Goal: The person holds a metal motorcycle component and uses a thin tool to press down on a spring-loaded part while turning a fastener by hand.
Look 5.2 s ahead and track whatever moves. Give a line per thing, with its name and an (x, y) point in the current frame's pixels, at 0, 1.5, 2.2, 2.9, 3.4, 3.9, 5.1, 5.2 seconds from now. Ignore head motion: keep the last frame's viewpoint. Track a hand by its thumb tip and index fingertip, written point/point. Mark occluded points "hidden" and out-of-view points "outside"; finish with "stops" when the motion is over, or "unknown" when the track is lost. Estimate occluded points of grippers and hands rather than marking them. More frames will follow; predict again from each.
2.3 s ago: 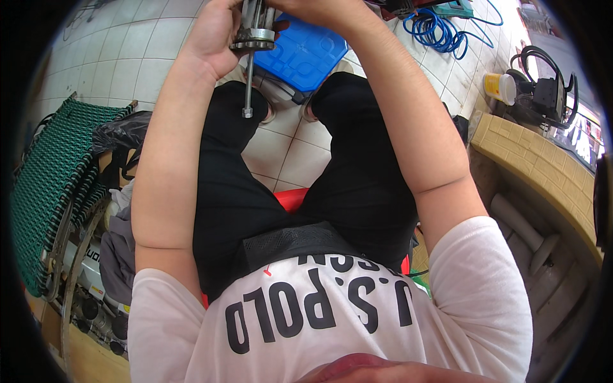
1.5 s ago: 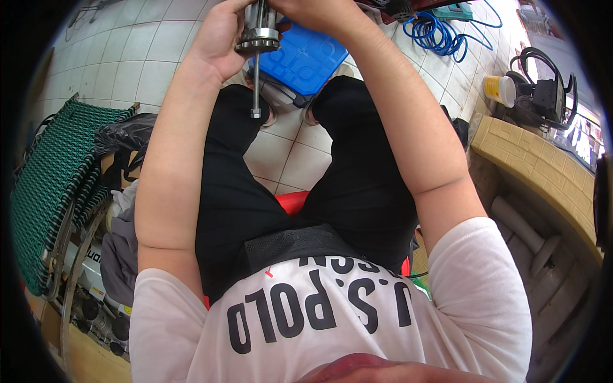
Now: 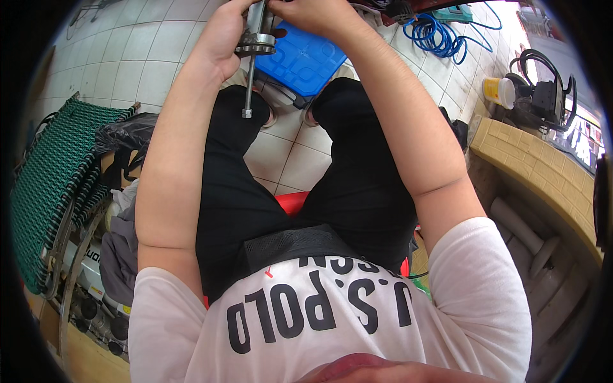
metal puller and sprocket assembly with long bolt: (256, 37) (259, 41) (260, 40) (260, 39) (260, 27) (261, 22) (274, 32) (280, 29)
left hand: outside outside/(282, 3) outside/(280, 5) outside/(278, 4) outside outside stops
right hand: (271, 0)/outside (276, 5)/outside (274, 4)/outside (275, 5)/outside outside outside outside outside

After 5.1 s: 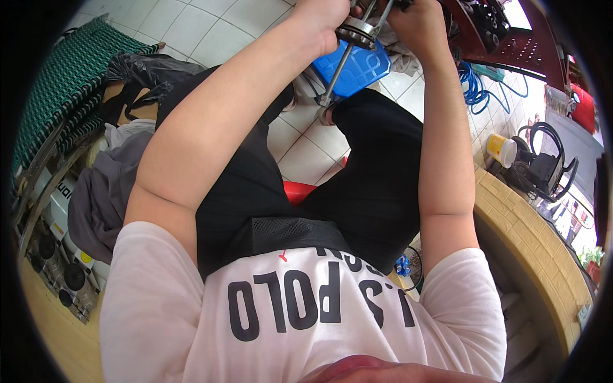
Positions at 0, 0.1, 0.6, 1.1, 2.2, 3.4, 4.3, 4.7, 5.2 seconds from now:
metal puller and sprocket assembly with long bolt: (359, 28) (366, 28) (362, 28) (362, 28) (362, 29) (362, 29) (362, 23) (353, 20) (349, 18)

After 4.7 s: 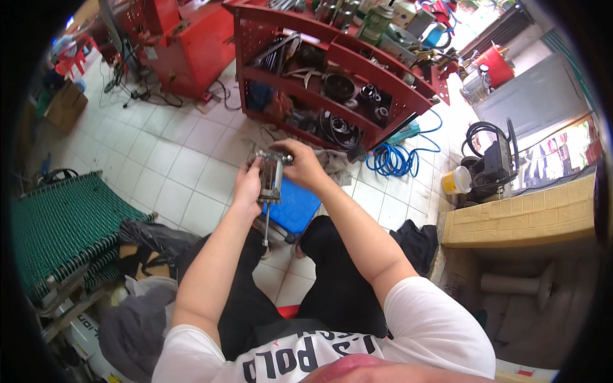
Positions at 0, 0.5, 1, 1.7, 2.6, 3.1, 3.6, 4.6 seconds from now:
left hand: (257, 159)/(261, 158) (255, 159)/(263, 158) (250, 148)/(261, 156) (250, 146)/(265, 149) (248, 148)/(261, 151) (251, 149)/(261, 151) (253, 151)/(262, 154) (255, 152)/(259, 150)

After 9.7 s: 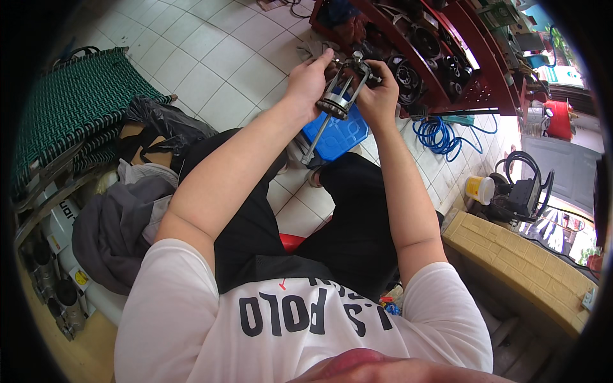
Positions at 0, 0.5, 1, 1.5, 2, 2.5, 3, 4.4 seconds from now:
right hand: (349, 73)/(360, 65) (346, 74)/(357, 65) (346, 74)/(355, 65) (349, 74)/(359, 64) (349, 74)/(359, 63) (346, 74)/(360, 62) (344, 77)/(357, 62) (351, 89)/(351, 69)

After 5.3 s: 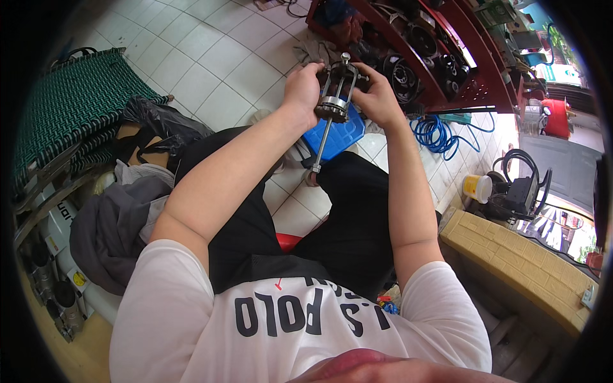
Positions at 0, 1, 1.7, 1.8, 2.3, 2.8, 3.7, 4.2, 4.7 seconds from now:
metal puller and sprocket assembly with long bolt: (335, 98) (339, 108) (339, 102) (338, 102) (336, 104) (337, 102) (345, 101) stops
left hand: (321, 63)/(326, 65) (326, 65)/(327, 63) (334, 57)/(336, 59) (333, 57)/(335, 61) (335, 56)/(330, 60) (335, 57)/(330, 56) (341, 54)/(340, 56) (345, 51)/(344, 53) (344, 55)/(340, 55)
right hand: (344, 88)/(345, 68) (338, 80)/(336, 72) (345, 78)/(345, 70) (346, 76)/(345, 70) (344, 78)/(345, 70) (346, 76)/(347, 68) (353, 74)/(351, 67) stops

